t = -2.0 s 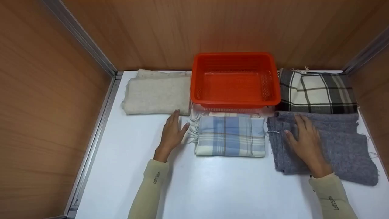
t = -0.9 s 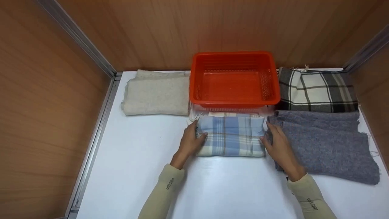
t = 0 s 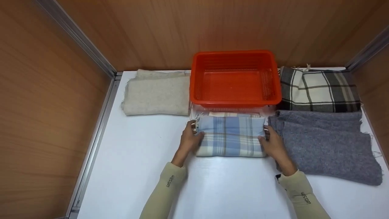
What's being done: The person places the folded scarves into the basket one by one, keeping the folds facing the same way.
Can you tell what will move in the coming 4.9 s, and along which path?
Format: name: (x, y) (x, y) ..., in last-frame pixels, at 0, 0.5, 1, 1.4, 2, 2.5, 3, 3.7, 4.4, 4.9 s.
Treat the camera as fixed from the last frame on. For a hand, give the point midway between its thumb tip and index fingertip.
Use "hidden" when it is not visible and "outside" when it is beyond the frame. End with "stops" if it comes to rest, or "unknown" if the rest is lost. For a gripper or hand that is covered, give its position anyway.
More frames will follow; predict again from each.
light blue plaid scarf: (231, 136) (232, 135) (231, 136) (234, 136) (237, 131) (241, 120) (240, 105) (239, 90) (237, 79) (235, 76)
left hand: (197, 127) (199, 127) (199, 128) (200, 128) (200, 125) (201, 114) (201, 100) (201, 85) (200, 75) (199, 72)
right hand: (259, 132) (259, 131) (260, 132) (264, 130) (271, 127) (275, 115) (275, 101) (272, 83) (268, 73) (265, 72)

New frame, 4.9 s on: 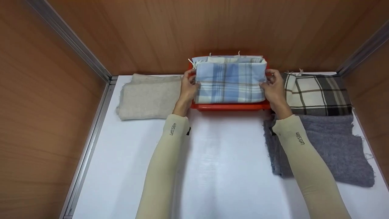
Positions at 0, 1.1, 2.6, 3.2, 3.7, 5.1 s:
light blue plaid scarf: (230, 80) (228, 90) stops
blue-gray wool scarf: (323, 148) (323, 148) (323, 148) (323, 148) (323, 148) (311, 147)
left hand: (195, 77) (210, 91) (249, 132) (256, 137) (260, 139) (268, 143)
right hand: (259, 77) (275, 86) (319, 116) (329, 125) (345, 133) (355, 144)

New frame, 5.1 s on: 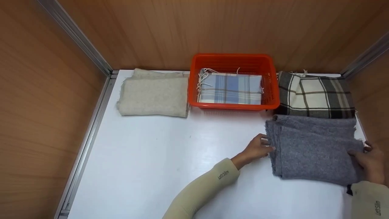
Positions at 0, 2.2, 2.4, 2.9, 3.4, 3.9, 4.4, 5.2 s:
blue-gray wool scarf: (316, 150) (302, 155) (300, 154) (296, 152) (297, 149) (300, 142) (302, 138) (287, 115)
left hand: (270, 143) (260, 146) (258, 144) (254, 141) (253, 137) (251, 130) (250, 126) (232, 105)
right hand: (357, 147) (333, 150) (335, 148) (331, 148) (334, 144) (340, 136) (347, 132) (331, 108)

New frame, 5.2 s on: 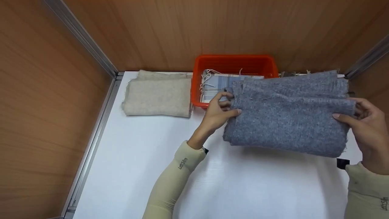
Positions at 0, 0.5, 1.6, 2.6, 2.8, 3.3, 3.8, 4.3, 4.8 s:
blue-gray wool scarf: (289, 114) (287, 115) (286, 114) (286, 114) (287, 113) (279, 121) stops
left hand: (234, 105) (233, 104) (232, 103) (231, 104) (232, 105) (229, 113) (246, 125) (277, 148) (300, 171)
right hand: (333, 107) (332, 107) (333, 108) (334, 107) (333, 108) (330, 117) (364, 129) outside outside

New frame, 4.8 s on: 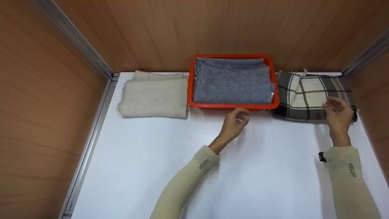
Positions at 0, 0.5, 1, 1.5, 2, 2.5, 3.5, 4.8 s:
brown and cream plaid scarf: (315, 98) (315, 98) (315, 98) (315, 97) (314, 99) (313, 102) (313, 118) (314, 123)
left hand: (246, 116) (254, 120) (258, 120) (259, 120) (261, 121) (262, 120) (268, 125) (273, 129)
right hand: (323, 101) (335, 107) (344, 108) (343, 106) (340, 113) (337, 119) (340, 132) (349, 132)

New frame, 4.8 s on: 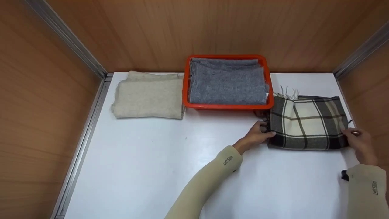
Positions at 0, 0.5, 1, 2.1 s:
brown and cream plaid scarf: (308, 123) (311, 129) (310, 134) hidden
right hand: (341, 131) (344, 137) (340, 144) unknown

